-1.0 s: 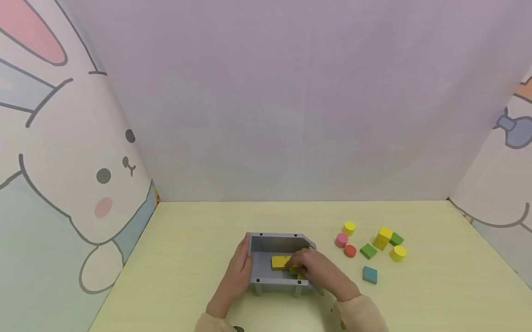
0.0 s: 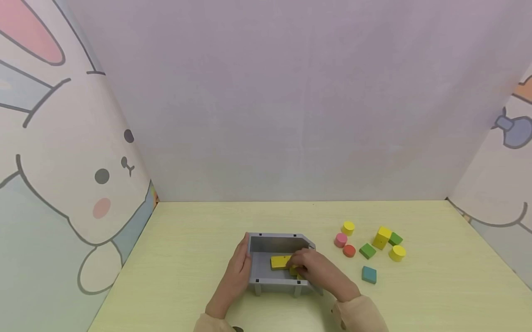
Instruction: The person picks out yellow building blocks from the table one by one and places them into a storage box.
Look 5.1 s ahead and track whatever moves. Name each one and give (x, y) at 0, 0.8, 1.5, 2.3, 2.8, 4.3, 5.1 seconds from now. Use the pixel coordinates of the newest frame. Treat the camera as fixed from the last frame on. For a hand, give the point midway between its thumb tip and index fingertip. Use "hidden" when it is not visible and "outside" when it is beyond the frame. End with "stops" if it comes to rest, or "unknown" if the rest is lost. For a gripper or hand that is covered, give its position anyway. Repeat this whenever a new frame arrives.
right hand: (296, 267) (299, 262) (311, 256) (341, 251) (353, 252) (390, 251) (396, 251)

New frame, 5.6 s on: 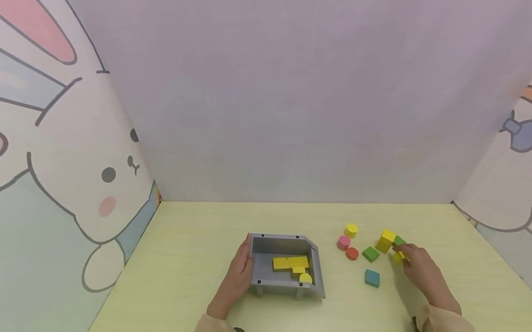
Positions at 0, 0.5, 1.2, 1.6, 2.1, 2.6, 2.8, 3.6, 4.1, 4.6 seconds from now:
yellow cylinder block: (400, 257) (400, 259) (392, 258) (386, 257) (374, 255) (363, 256) (357, 256) (334, 258) (321, 259) (309, 262)
right hand: (402, 255) (402, 257) (395, 254) (388, 254) (377, 251) (366, 251) (361, 252) (339, 255) (325, 257) (314, 259)

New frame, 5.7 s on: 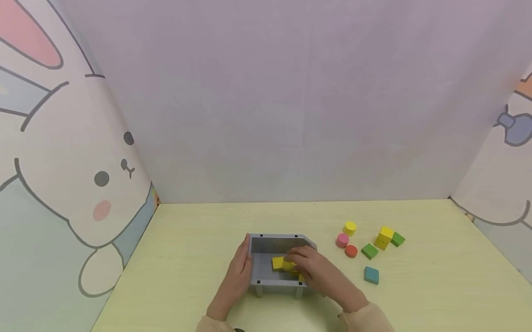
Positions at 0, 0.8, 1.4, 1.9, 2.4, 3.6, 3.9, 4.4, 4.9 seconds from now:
right hand: (296, 264) (294, 264) (294, 267) (294, 269) (293, 270) (301, 260) (307, 256) (322, 249) (338, 244)

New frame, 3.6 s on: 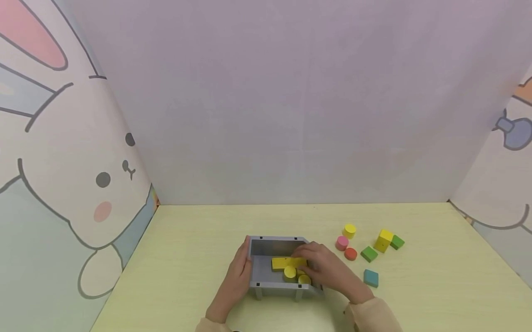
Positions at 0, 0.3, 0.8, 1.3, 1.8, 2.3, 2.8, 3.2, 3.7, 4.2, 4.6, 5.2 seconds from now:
right hand: (301, 262) (307, 258) (321, 251) (338, 246) (348, 244) (361, 242) (374, 240) (378, 238) (379, 238) (383, 238) stops

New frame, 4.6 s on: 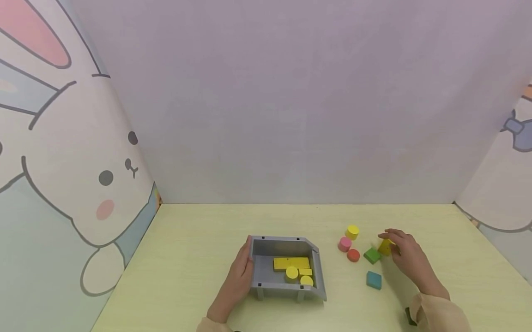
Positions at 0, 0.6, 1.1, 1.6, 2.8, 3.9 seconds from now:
tall yellow rectangular block: (386, 246) (387, 249) (388, 249) (387, 248) (369, 254) (341, 254)
right hand: (389, 240) (390, 242) (392, 243) (391, 243) (370, 251) (347, 254)

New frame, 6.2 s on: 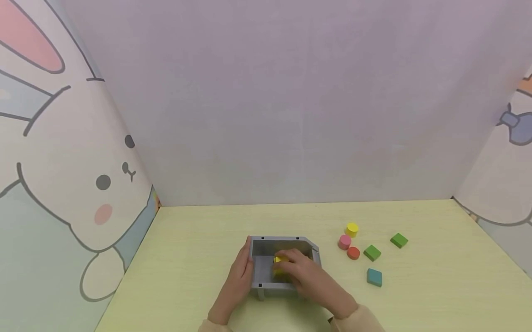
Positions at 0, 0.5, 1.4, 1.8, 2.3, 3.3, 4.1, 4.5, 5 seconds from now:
right hand: (285, 270) (284, 270) (284, 269) (284, 269) (293, 258) (322, 243) (338, 237) (344, 234) (348, 230)

